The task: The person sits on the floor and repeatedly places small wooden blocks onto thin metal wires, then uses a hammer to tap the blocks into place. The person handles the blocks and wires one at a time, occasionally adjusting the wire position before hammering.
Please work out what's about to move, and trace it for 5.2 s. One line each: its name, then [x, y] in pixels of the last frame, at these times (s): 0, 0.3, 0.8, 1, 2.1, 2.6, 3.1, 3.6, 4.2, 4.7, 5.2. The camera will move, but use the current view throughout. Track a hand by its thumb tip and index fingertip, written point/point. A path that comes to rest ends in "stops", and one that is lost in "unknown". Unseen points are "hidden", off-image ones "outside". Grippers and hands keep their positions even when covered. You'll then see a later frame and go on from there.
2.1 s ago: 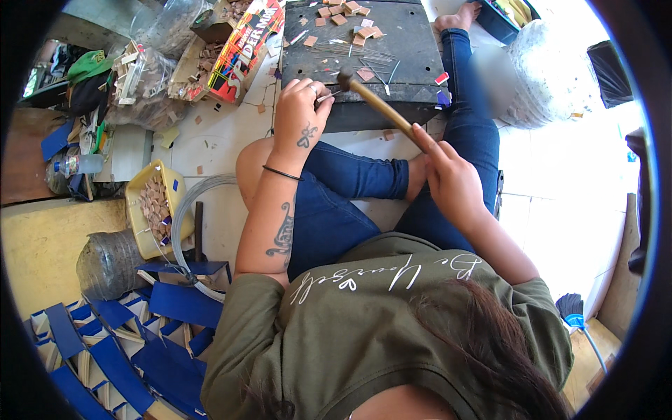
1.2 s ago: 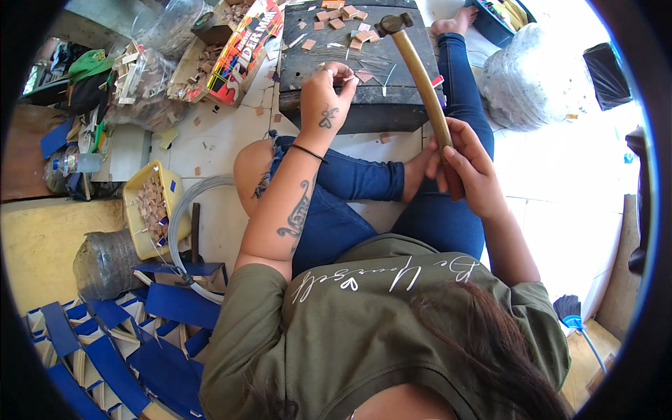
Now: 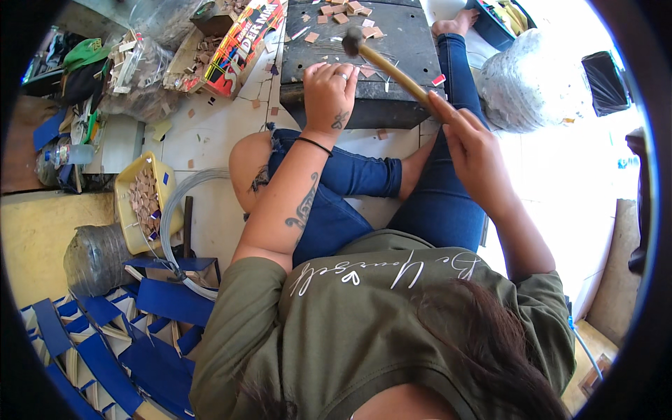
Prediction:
wooden-handled hammer: [404, 81] [434, 55] [429, 71] [422, 88] [404, 104] [401, 106] [434, 62] stops
small wooden block with wire: [344, 67] [342, 69] [331, 83] [332, 89] [340, 91] [334, 91] hidden hidden hidden hidden hidden
small square wooden block: hidden hidden hidden hidden hidden hidden hidden hidden [362, 41] [375, 33] [354, 82]
left hand: [357, 70]/[353, 72] [346, 69]/[343, 74] [344, 89]/[335, 79] [333, 92]/[332, 85] [337, 98]/[336, 95] [333, 94]/[332, 88] [205, 121]/[202, 118] [129, 193]/[127, 196] [310, 40]/[304, 27] [373, 33]/[367, 27] [353, 86]/[353, 79]
right hand: [450, 127]/[437, 88] [457, 97]/[452, 68] [451, 117]/[450, 90] [446, 134]/[444, 106] [433, 151]/[421, 115] [429, 150]/[418, 117] [449, 92]/[449, 68] [368, 58]/[372, 51] [402, 55]/[413, 53] [421, 55]/[418, 52] [385, 71]/[382, 68]

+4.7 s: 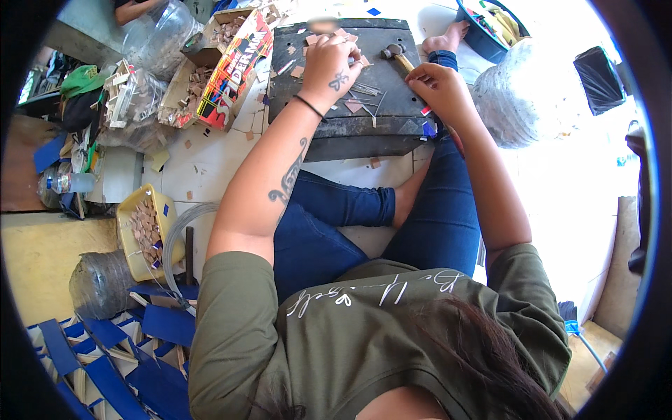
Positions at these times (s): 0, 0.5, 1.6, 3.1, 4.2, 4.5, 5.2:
wooden-handled hammer: [419, 88] [419, 88] [419, 88] [419, 88] [419, 88] [419, 88] [428, 102]
small square wooden block: [362, 61] [342, 117] [346, 115] [349, 120] [352, 119] [349, 113] [350, 112]
short thin metal wire: hidden [374, 104] [347, 109] [359, 91] [346, 113] [349, 108] [352, 103]
left hand: [360, 61]/[353, 55] [341, 121]/[340, 114] [348, 121]/[340, 113] [351, 123]/[347, 115] [355, 124]/[347, 120] [357, 115]/[352, 110] [353, 114]/[349, 115]
right hand: [409, 82]/[407, 78] [372, 104]/[370, 101] [349, 109]/[351, 101] [366, 100]/[363, 89] [354, 112]/[349, 103] [353, 109]/[351, 101] [451, 145]/[445, 119]

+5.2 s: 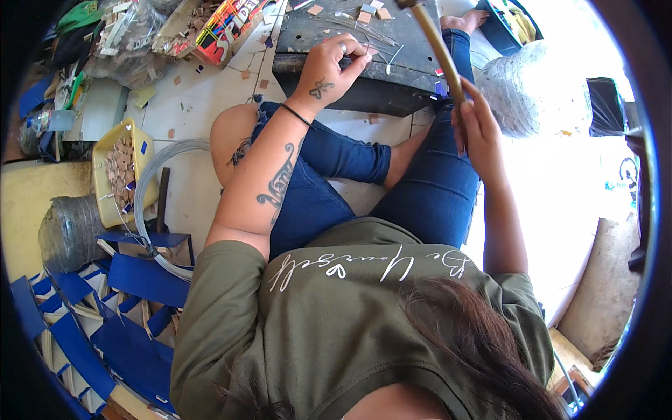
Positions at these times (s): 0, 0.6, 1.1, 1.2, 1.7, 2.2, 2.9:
wooden-handled hammer: [445, 63] [436, 78] [438, 76] [422, 86] [420, 87] [439, 49] [436, 45]
small square wooden block: [364, 57] [364, 56] [365, 55] [366, 54] [365, 55] [311, 62] hidden
left hand: [367, 58]/[362, 59] [366, 59]/[362, 59] [366, 60]/[362, 61] [366, 59]/[362, 60] [366, 58]/[361, 59] [305, 51]/[304, 56] [100, 172]/[102, 176]
right hand: [461, 109]/[457, 85] [464, 142]/[463, 101] [464, 139]/[464, 100] [455, 140]/[448, 102] [450, 141]/[446, 107] [450, 80]/[458, 65] [377, 34]/[380, 30]

